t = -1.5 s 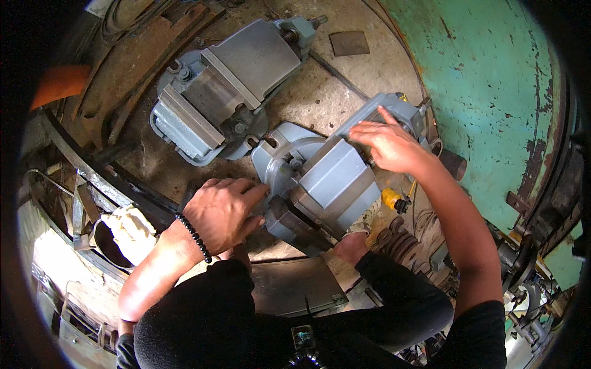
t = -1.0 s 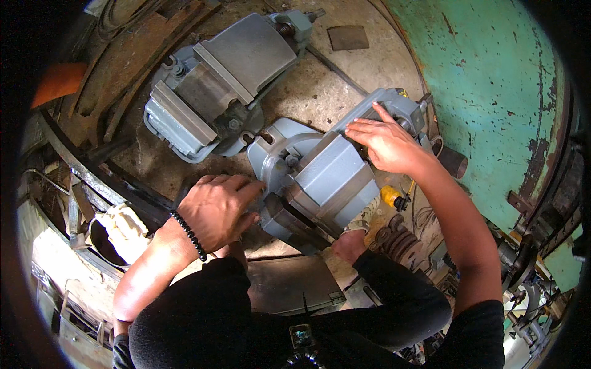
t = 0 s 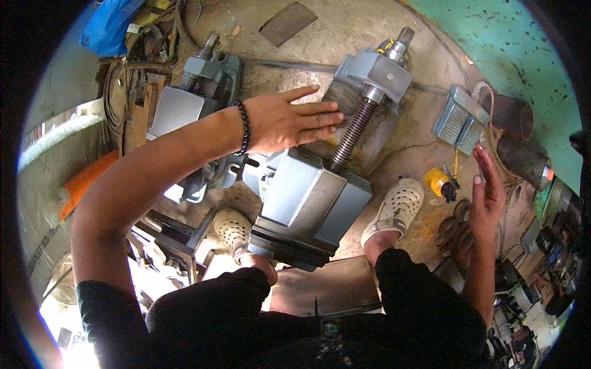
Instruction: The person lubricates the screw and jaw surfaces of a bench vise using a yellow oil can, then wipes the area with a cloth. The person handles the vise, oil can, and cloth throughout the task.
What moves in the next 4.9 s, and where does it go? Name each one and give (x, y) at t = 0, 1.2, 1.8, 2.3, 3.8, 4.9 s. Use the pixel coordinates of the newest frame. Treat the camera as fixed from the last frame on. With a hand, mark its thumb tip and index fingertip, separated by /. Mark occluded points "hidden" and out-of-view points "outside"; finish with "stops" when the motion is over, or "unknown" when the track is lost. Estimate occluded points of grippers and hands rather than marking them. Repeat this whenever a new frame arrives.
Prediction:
left hand: (290, 140)/(333, 126) (291, 151)/(313, 154) (299, 139)/(336, 145) (295, 137)/(334, 141) (310, 113)/(346, 114) (282, 100)/(321, 95)
right hand: (478, 178)/(482, 151) (475, 172)/(472, 146) (475, 173)/(471, 146) (470, 173)/(468, 148) (466, 176)/(463, 150) (465, 177)/(461, 150)

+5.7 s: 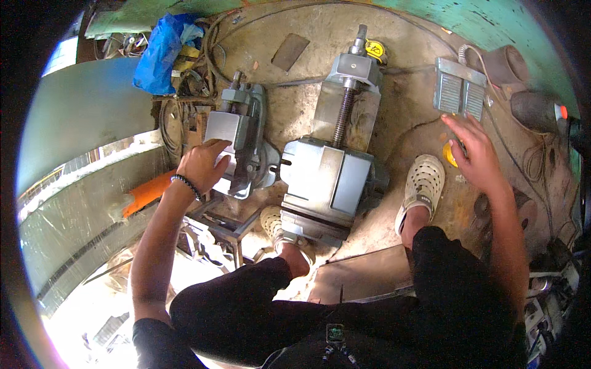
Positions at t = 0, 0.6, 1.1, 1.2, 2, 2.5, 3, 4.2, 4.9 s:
left hand: (226, 158)/(229, 144) (256, 171)/(258, 155) (358, 135)/(361, 102) (354, 131)/(357, 99) (365, 109)/(355, 73) (382, 104)/(362, 62) unknown
right hand: (457, 140)/(447, 115) (475, 170)/(472, 147) (473, 167)/(469, 144) (473, 167)/(469, 144) (470, 165)/(466, 142) (470, 164)/(465, 139) stops

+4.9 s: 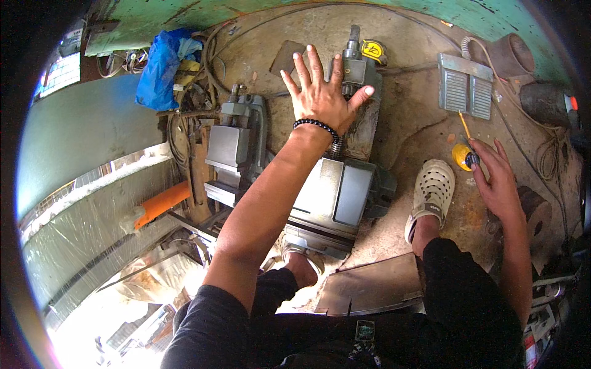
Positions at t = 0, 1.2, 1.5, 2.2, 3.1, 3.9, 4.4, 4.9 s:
right hand: (480, 165)/(474, 139) (478, 166)/(471, 139) (476, 164)/(472, 139) (475, 166)/(471, 141) (483, 162)/(480, 136) (503, 176)/(507, 158) (502, 182)/(503, 177) (505, 179)/(506, 173)

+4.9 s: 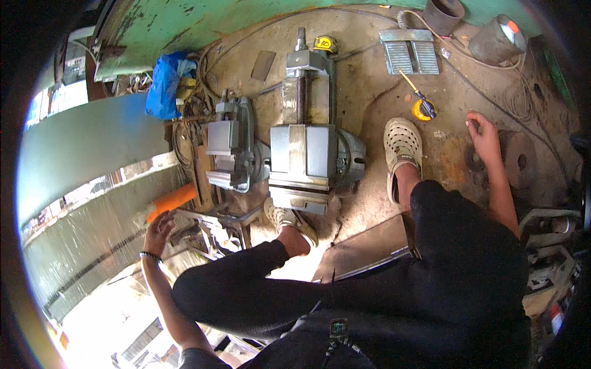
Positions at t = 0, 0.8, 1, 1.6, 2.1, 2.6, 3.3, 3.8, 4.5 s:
white cloth rag: (218, 236) (218, 236) (218, 236) (197, 239) (182, 213) (169, 222) (256, 260) (262, 257) (275, 320)
left hand: (171, 222)/(167, 212) (152, 228)/(147, 214) (196, 229)/(188, 220) (195, 229)/(199, 225) (204, 204)/(199, 173) (148, 209)/(169, 172) (275, 253)/(271, 242) (272, 275)/(256, 218) (218, 288)/(216, 242)
right hand: (469, 123)/(470, 117) outside (316, 106)/(279, 64) (223, 230)/(222, 185) (199, 222)/(194, 186) (289, 179)/(229, 165) (267, 255)/(274, 256) (251, 222)/(249, 217) (237, 255)/(258, 265)

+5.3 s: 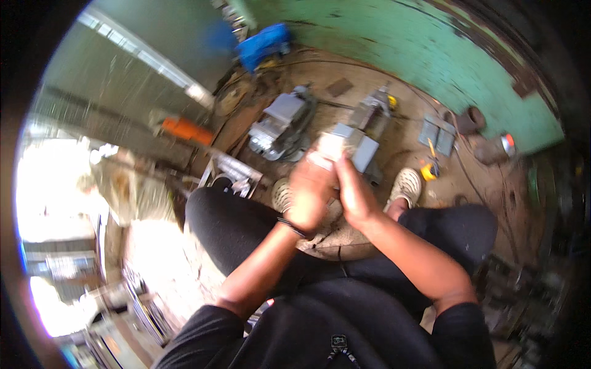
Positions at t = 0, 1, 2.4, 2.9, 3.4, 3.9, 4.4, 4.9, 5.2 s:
yellow oil can: (430, 171) (430, 171) (430, 171) (432, 175) (458, 184) (498, 102) (450, 76) (109, 137) (82, 231)
white cloth rag: (331, 148) (253, 154) (252, 141) (278, 118) (286, 147) hidden outside outside outside
left hand: (323, 165)/(320, 156) (233, 156)/(250, 140) (232, 104)/(246, 106) (269, 98)/(272, 103) (272, 133)/(271, 137) outside outside outside outside
right hand: (347, 152)/(332, 141) (271, 242)/(278, 178) (491, 173)/(485, 173) (436, 182)/(443, 180) (465, 185)/(471, 186) (501, 95)/(501, 95) (449, 62)/(445, 52) (88, 139)/(96, 122) (70, 237)/(72, 228)

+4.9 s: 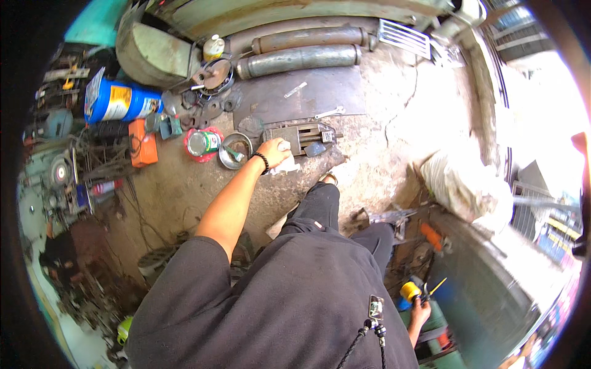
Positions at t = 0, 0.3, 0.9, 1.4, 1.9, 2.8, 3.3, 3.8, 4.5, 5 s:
yellow oil can: (412, 292) (467, 205) (452, 66) (335, 5) (237, 47) (237, 97) stops
white cloth rag: (284, 160) (257, 191) (336, 166) (342, 151) (358, 129) (334, 148) (355, 174) (410, 158) (296, 134) (344, 115)
blue-grey sandpaper sheet: (315, 149) (315, 149) (315, 149) (315, 149) (315, 149) (313, 151) (343, 187) (391, 159) (276, 135) (197, 155)
left hand: (287, 155)/(282, 150) (260, 180)/(250, 180) (337, 156)/(322, 169) (338, 142)/(337, 159) (352, 129)/(358, 132) (326, 153)/(328, 154) (355, 181)/(352, 180) (406, 157)/(409, 158) (287, 133)/(287, 142) (331, 113)/(333, 116)
right hand: (418, 296)/(420, 298) (473, 209)/(475, 211) (453, 58)/(453, 57) outside (233, 42)/(233, 40) (233, 92)/(229, 93) (232, 100)/(226, 103) (226, 100)/(220, 105) (270, 132)/(266, 137) (199, 141)/(195, 143)

